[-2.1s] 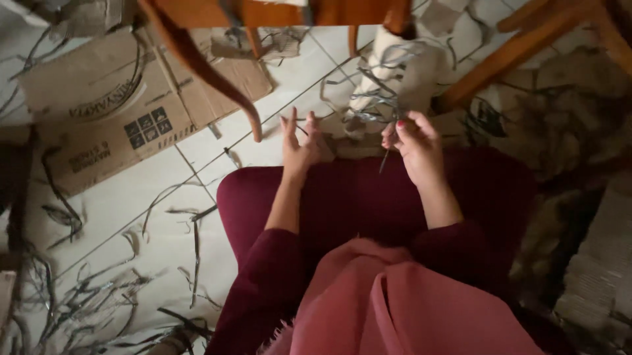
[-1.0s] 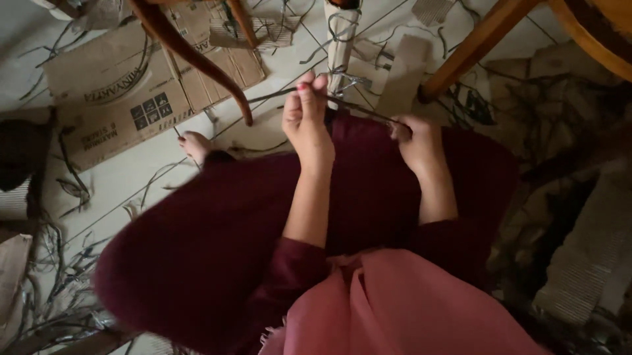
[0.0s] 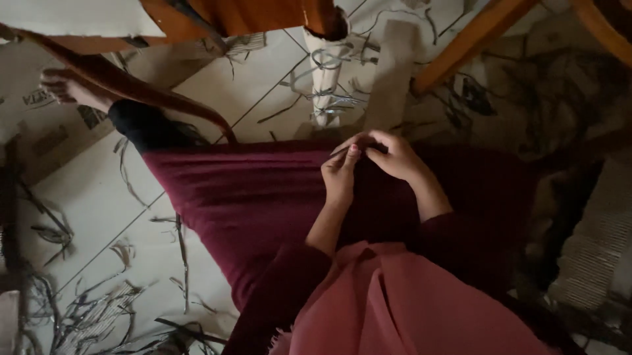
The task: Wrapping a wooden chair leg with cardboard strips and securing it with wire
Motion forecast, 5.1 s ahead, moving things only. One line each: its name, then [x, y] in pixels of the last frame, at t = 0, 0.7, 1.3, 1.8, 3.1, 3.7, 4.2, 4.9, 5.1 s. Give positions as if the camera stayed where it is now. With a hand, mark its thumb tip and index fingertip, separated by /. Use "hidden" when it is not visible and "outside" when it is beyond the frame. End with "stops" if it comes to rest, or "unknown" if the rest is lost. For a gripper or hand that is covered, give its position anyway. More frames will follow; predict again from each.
dark plastic tie strip: [354, 147] [347, 124] [362, 108] [340, 102] [331, 134] [327, 137] [328, 138] [333, 130] [333, 130]
left hand: [357, 142]/[361, 146] [342, 130]/[341, 129] [322, 149]/[321, 146] [310, 148]/[300, 141] [321, 156]/[329, 156] [324, 163]/[334, 170] [339, 168]/[343, 170] [329, 137]/[337, 128] [333, 134]/[336, 130]
right hand: [365, 149]/[359, 133] [374, 124]/[370, 116] [400, 84]/[397, 80] [358, 88]/[360, 88] [338, 127]/[345, 120] [336, 123]/[338, 124] [332, 135]/[337, 128] [349, 148]/[352, 147] [348, 145]/[351, 146]

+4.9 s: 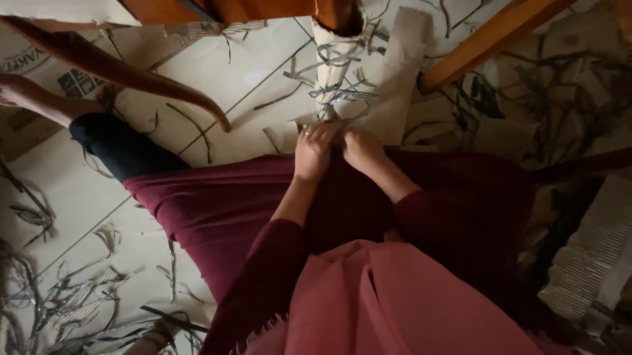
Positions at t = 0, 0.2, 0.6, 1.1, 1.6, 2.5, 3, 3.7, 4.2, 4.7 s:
left hand: [330, 135]/[338, 125] [334, 131]/[337, 127] [335, 132]/[334, 129] [337, 132]/[344, 130] [333, 133]/[336, 128] [323, 136]/[315, 131] [317, 141]/[323, 145] [313, 143]/[308, 143] [335, 133]/[333, 131] [338, 129]/[334, 127]
right hand: [349, 145]/[352, 144] [348, 142]/[352, 142] [354, 140]/[358, 147] [346, 139]/[341, 138] [345, 134]/[342, 128] [343, 142]/[338, 140] [332, 141]/[331, 141] [351, 105]/[353, 106] [354, 103]/[358, 97] [347, 134]/[344, 131]

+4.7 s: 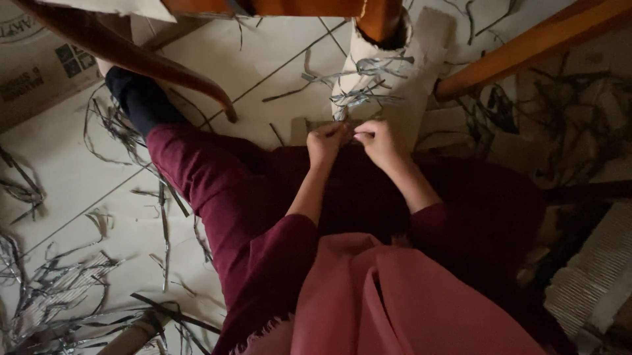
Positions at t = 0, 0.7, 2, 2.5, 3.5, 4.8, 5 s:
left hand: [347, 126]/[343, 123] [344, 125]/[342, 122] [340, 128]/[333, 122] [340, 127]/[336, 125] [336, 124]/[337, 125] [331, 122]/[332, 123] [327, 122]/[330, 124]
right hand: [357, 133]/[354, 129] [355, 129]/[351, 122] [345, 124]/[342, 121] [345, 126]/[343, 122] [353, 132]/[349, 123] [362, 117]/[361, 114] [363, 116]/[363, 116]

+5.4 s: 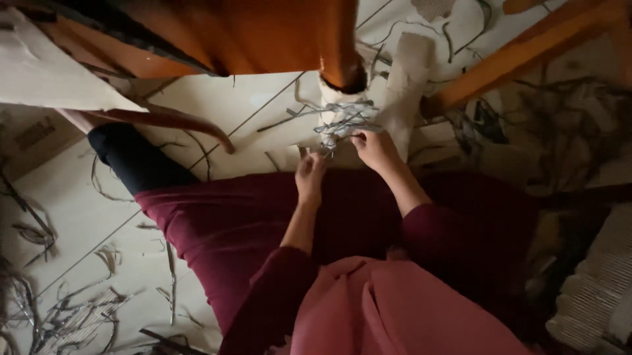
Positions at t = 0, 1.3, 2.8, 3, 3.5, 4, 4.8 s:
dark plastic tie strip: [333, 145] [330, 131] stops
long corrugated cardboard strip: [404, 94] [399, 119] [381, 170] [384, 158] [408, 144] [394, 145] [433, 189]
long black plastic tie strip: hidden hidden hidden hidden [428, 121] [475, 107] [413, 156]
left hand: [320, 157]/[319, 156] [361, 179]/[323, 148] [388, 182]/[379, 165] [407, 170]/[397, 154] [396, 162]/[386, 146] [386, 162]/[378, 154] [406, 215]/[424, 162]
right hand: [354, 139]/[354, 136] [350, 157]/[355, 158] [390, 161]/[389, 160] [413, 150]/[415, 143] [422, 122]/[424, 118] [497, 111]/[487, 101] [432, 148]/[410, 152]

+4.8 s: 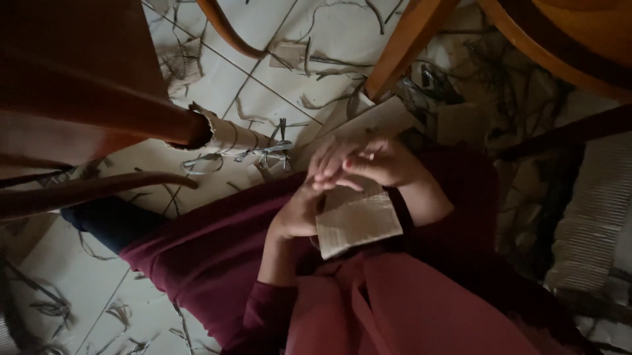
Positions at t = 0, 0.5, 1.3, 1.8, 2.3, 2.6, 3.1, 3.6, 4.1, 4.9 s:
long corrugated cardboard strip: [354, 205] [372, 210] stops
long black plastic tie strip: [331, 173] [344, 161] [363, 144] [336, 132] [322, 108] [307, 113] [331, 131] [328, 134] [344, 138] [321, 149]
left hand: [347, 228]/[344, 176] [333, 209]/[347, 183] [342, 168]/[348, 173] [310, 153]/[314, 163] [325, 156]/[315, 178] [321, 158]/[309, 185] [300, 161]/[272, 126] [275, 168]/[264, 155] [329, 193]/[329, 183] [272, 197]/[251, 192]
right hand: [342, 163]/[324, 171] [431, 98]/[413, 97] [399, 93]/[388, 115] [363, 105]/[370, 108] [380, 73]/[343, 101] [354, 172]/[324, 141] [362, 109]/[363, 120] [374, 101]/[375, 106] [383, 99]/[373, 98] [362, 109]/[371, 114]

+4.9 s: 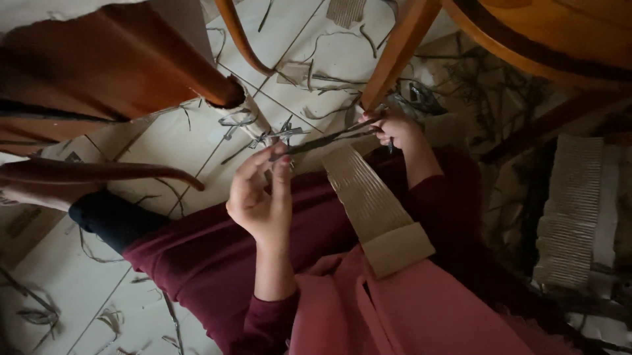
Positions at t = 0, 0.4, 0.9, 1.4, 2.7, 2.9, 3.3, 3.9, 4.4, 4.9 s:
long black plastic tie strip: [326, 139] [318, 144] [328, 153] [351, 141] [349, 157] [327, 159] [315, 204] [206, 270] [184, 290] hidden
left hand: [288, 160]/[272, 152] [258, 164]/[242, 163] [277, 172]/[272, 172] [314, 164]/[311, 173] [355, 172]/[341, 161] [356, 174]/[325, 158] [328, 210]/[323, 194] [224, 273]/[215, 261] [197, 292]/[192, 286] [195, 308]/[173, 311]
right hand: [360, 114]/[367, 120] [367, 113]/[367, 119] [366, 115]/[367, 116] [382, 118]/[361, 86] [345, 128]/[355, 141] [318, 161]/[328, 165] [293, 219]/[295, 212] [216, 282]/[195, 257] [200, 296]/[184, 294] [219, 301]/[208, 297]

